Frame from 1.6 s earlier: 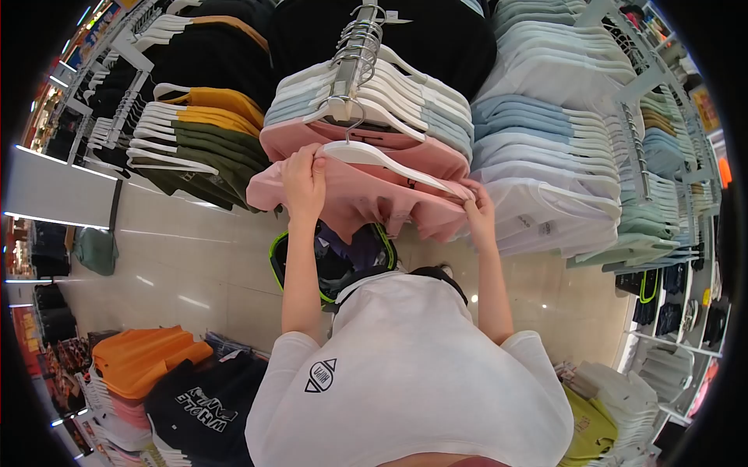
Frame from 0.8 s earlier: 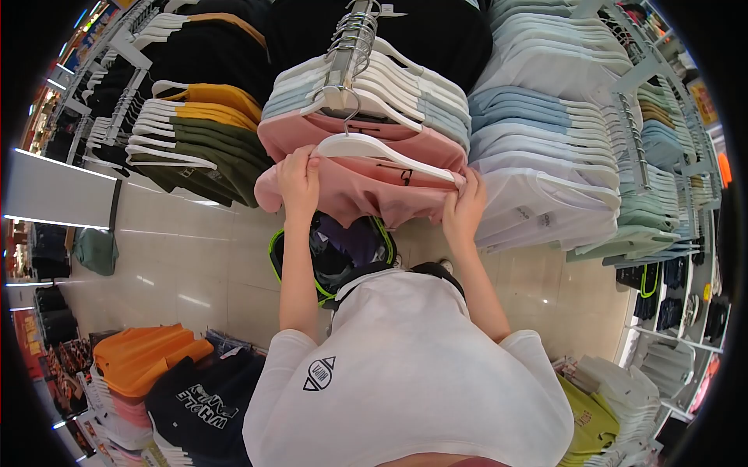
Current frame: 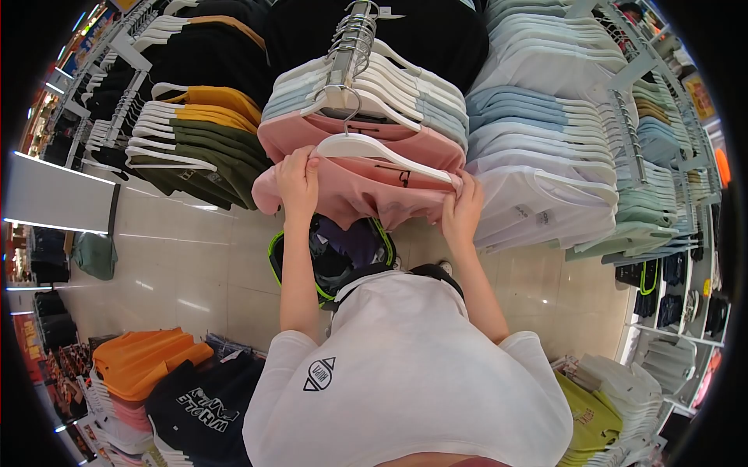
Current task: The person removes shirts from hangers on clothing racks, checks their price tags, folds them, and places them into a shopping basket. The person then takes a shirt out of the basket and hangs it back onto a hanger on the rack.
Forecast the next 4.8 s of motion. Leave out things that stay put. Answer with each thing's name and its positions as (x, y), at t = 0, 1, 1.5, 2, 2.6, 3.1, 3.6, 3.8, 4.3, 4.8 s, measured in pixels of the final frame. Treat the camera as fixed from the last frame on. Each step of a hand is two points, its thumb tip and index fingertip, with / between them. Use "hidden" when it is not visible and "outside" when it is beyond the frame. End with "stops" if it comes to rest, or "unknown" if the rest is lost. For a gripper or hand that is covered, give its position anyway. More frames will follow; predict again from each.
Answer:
pink t-shirt: (368, 194) (365, 190) (351, 214) (355, 245) (443, 375) (458, 408) (429, 397) (438, 396) (452, 412) (470, 395)
white plastic hanger: (362, 146) (367, 145) (376, 136) (356, 126) stops
right hand: (454, 194)/(461, 172) (465, 187)/(453, 181) (397, 226)/(386, 224) (385, 241)/(373, 238) (489, 361)/(474, 347) (458, 387)/(443, 382) (442, 388)/(432, 385) (473, 380)/(463, 369) (445, 393)/(436, 392) (467, 379)/(456, 373)

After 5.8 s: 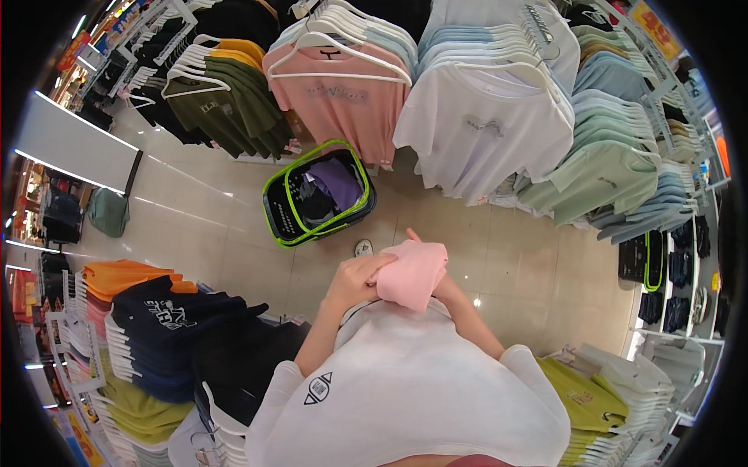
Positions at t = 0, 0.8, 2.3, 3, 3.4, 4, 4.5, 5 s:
pink t-shirt: (410, 272) (386, 250) (321, 224) (299, 224) stops
left hand: (386, 282)/(393, 260) (353, 243)/(359, 233) (268, 203)/(254, 199) (268, 233)/(267, 230) (269, 264)/(273, 268) (330, 207)/(333, 206) (400, 247)/(404, 244) (486, 97)/(487, 86)
right hand: (401, 273)/(402, 243) (405, 274)/(404, 251) (255, 191)/(263, 189) (287, 212)/(295, 202) (344, 213)/(347, 210) (410, 279)/(413, 274) (410, 354)/(406, 354) (467, 325)/(468, 324)

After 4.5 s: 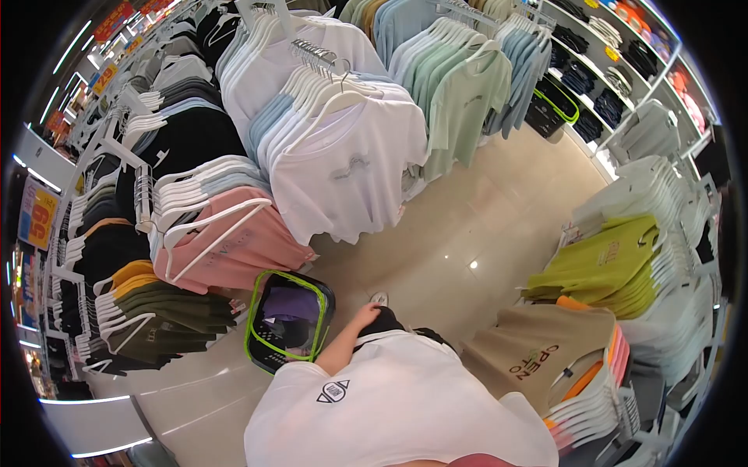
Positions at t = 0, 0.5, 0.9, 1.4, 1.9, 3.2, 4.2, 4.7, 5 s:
white printed t-shirt: (348, 167) (350, 159) (360, 169) (385, 150) (386, 150) (382, 142) (351, 138) (346, 126) (346, 124)
white plastic hanger: (339, 103) (339, 103) (339, 103) (363, 124) (365, 127) (363, 121) (343, 105) stops
left hand: (379, 312)/(380, 307) (328, 157)/(320, 147) (332, 158)/(327, 153) (353, 160)/(349, 157) (354, 155)/(348, 153) (346, 149)/(346, 148) (329, 130)/(334, 128) stops
right hand: (464, 365)/(461, 367) (480, 307)/(480, 305) (443, 170)/(438, 165) (358, 147)/(352, 138) (355, 146)/(351, 138) (360, 145)/(354, 132) (366, 136)/(367, 138) (361, 145)/(355, 130) (364, 146)/(357, 128)

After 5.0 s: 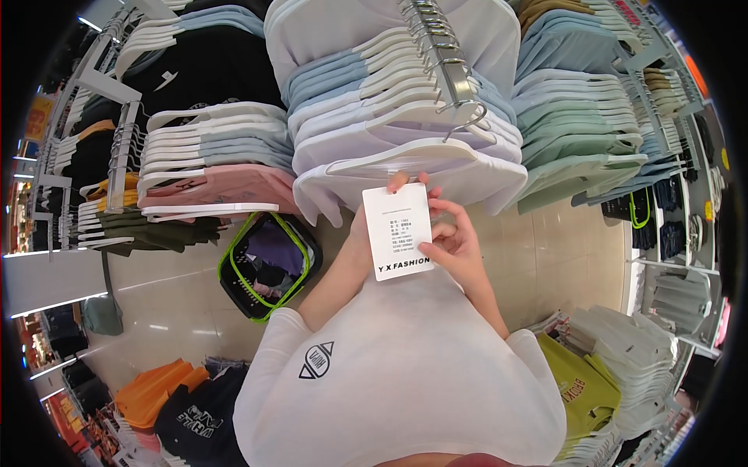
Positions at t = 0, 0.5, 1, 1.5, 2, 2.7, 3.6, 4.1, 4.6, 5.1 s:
white printed t-shirt: (421, 175) (422, 177) (422, 175) (416, 188) (422, 188) (422, 191) (399, 183) (405, 184) (443, 185) (526, 203)
left hand: (389, 190)/(391, 196) (387, 190)/(416, 178) (371, 208)/(417, 174) (359, 173)/(376, 169) (409, 186)/(388, 164) (408, 219)/(393, 192) (467, 205)/(437, 206) (464, 203)/(453, 206) (500, 234)/(497, 242) (569, 246)/(570, 257)
right hand: (422, 247)/(432, 204) (425, 252)/(438, 209) (442, 240)/(448, 208) (471, 228)/(461, 208) (467, 239)/(458, 225) (453, 274)/(446, 266) (548, 275)/(544, 267) (581, 269)/(575, 262) (569, 270)/(566, 262) (538, 280)/(547, 242)

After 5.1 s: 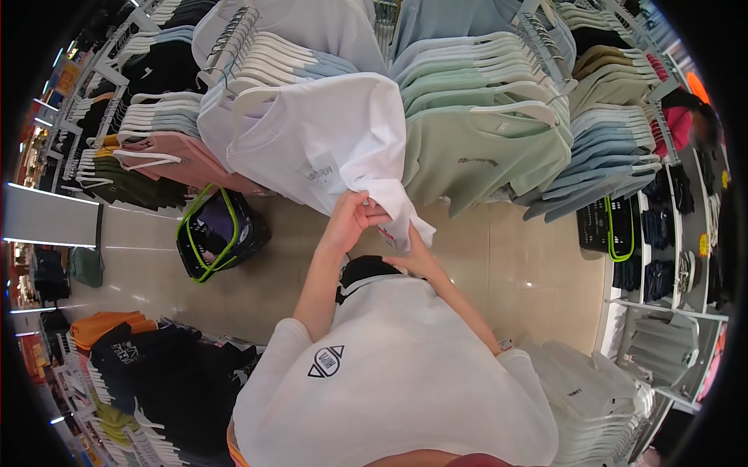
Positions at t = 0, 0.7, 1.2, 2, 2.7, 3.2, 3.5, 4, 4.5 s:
white printed t-shirt: (327, 152) (326, 158) (316, 187) (327, 178) (326, 175) (302, 167) (273, 159) (260, 160) (223, 148)
left hand: (362, 190)/(367, 205) (372, 189)/(381, 185) (396, 244)/(411, 233) (398, 238)/(423, 229) (399, 243)/(424, 232) (382, 233)/(406, 223) (362, 220)/(366, 216) (232, 174)/(231, 167) (196, 145)/(187, 130)
right hand: (388, 257)/(404, 215) (398, 229)/(394, 222) (429, 207)/(419, 196) (447, 204)/(429, 195) (442, 204)/(422, 200) (420, 197)/(404, 203) (390, 195)/(385, 199) (373, 207)/(386, 203) (261, 126)/(267, 109)

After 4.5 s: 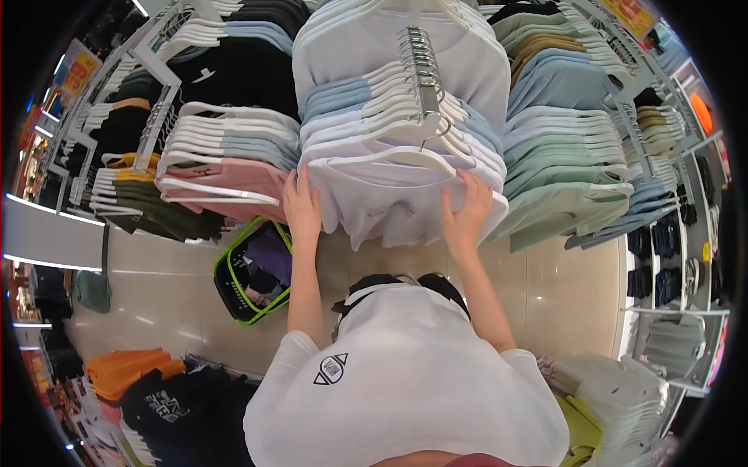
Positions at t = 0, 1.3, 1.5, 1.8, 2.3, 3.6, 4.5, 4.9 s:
white printed t-shirt: (395, 208) (401, 196) (406, 204) (371, 211) (363, 261) (472, 411) (433, 413) (345, 409)
white plastic hanger: (411, 156) (417, 186) (419, 165) (424, 173) (407, 150) stops
left hand: (319, 190)/(307, 167) (391, 176)/(384, 159) (377, 187)/(371, 172) (324, 209)/(320, 202) (374, 263)/(375, 253) (441, 386)/(459, 365) (419, 388)/(429, 384) (325, 442)/(313, 403)
right hand: (449, 190)/(464, 174) (493, 204)/(483, 198) (462, 207)/(450, 199) (412, 214)/(401, 209) (379, 251)/(374, 244) (479, 406)/(468, 385) (437, 389)/(427, 387) (352, 369)/(349, 380)

